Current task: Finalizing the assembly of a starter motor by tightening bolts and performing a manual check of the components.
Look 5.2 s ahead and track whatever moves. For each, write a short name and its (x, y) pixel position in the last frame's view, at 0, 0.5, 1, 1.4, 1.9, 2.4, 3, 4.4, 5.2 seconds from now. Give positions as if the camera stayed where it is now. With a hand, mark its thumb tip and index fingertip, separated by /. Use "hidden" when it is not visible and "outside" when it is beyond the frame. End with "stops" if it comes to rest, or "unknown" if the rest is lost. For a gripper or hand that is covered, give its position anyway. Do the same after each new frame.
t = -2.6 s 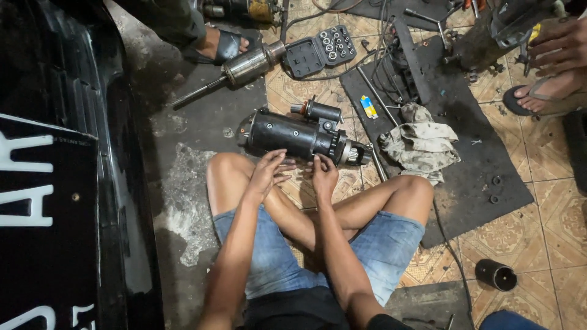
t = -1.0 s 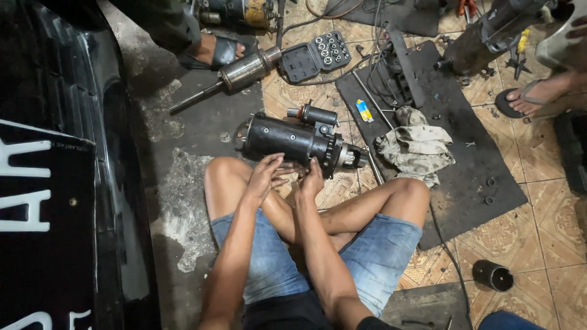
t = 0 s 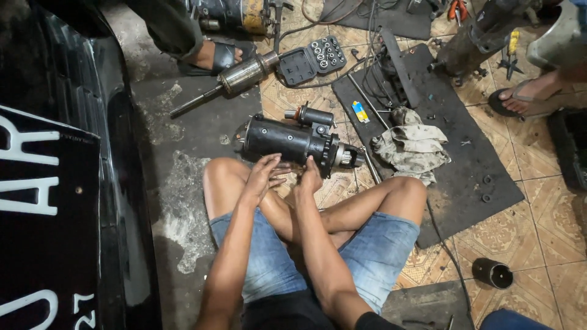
left hand: (278, 158)/(279, 154) (279, 158)/(280, 154) (278, 158)/(279, 155) (277, 161)/(278, 156) (275, 161)/(275, 157) (277, 161)/(277, 157) (277, 160)/(278, 156) (296, 156)/(299, 157) (288, 147)/(293, 149)
right hand: (313, 156)/(313, 157) (313, 157)/(314, 156) (312, 159)/(311, 157) (324, 163)/(317, 168) (317, 165)/(316, 163) (312, 163)/(310, 157) (310, 169)/(312, 158) (312, 154)/(313, 152) (323, 152)/(322, 161)

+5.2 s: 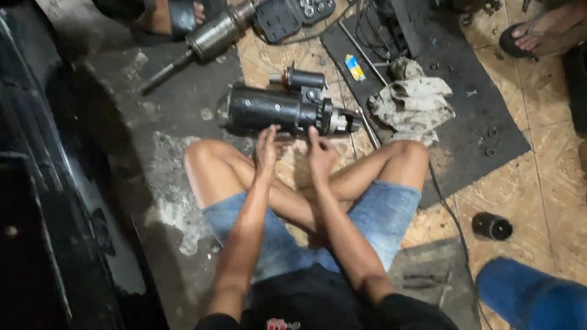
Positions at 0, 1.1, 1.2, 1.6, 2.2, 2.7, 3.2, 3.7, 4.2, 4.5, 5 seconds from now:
left hand: (271, 126)/(278, 127) (272, 131)/(281, 132) (272, 133)/(280, 135) (261, 152)/(273, 149) (270, 145)/(281, 146) (271, 145)/(283, 146) (285, 140)/(293, 140) (281, 140)/(295, 142) stops
right hand: (310, 130)/(310, 140) (331, 122)/(333, 121) (317, 132)/(320, 131) (306, 132)/(307, 131) (308, 126)/(306, 130) (306, 129)/(303, 133) (306, 133)/(306, 139) (310, 144)/(311, 134) stops

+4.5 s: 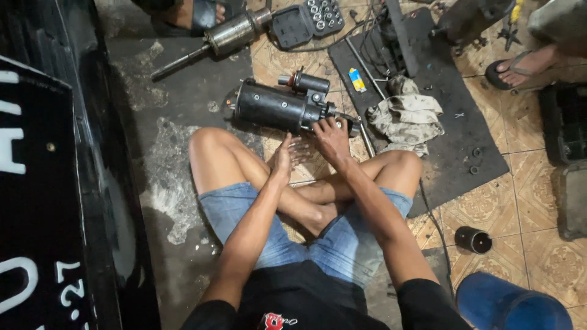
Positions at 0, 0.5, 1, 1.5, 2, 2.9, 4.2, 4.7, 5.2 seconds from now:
left hand: (288, 134)/(301, 139) (290, 134)/(301, 140) (291, 135)/(301, 140) (294, 135)/(304, 140) (293, 135)/(302, 139) (293, 134)/(302, 139) (291, 135)/(302, 140) (273, 144)/(289, 146) (280, 143)/(294, 146)

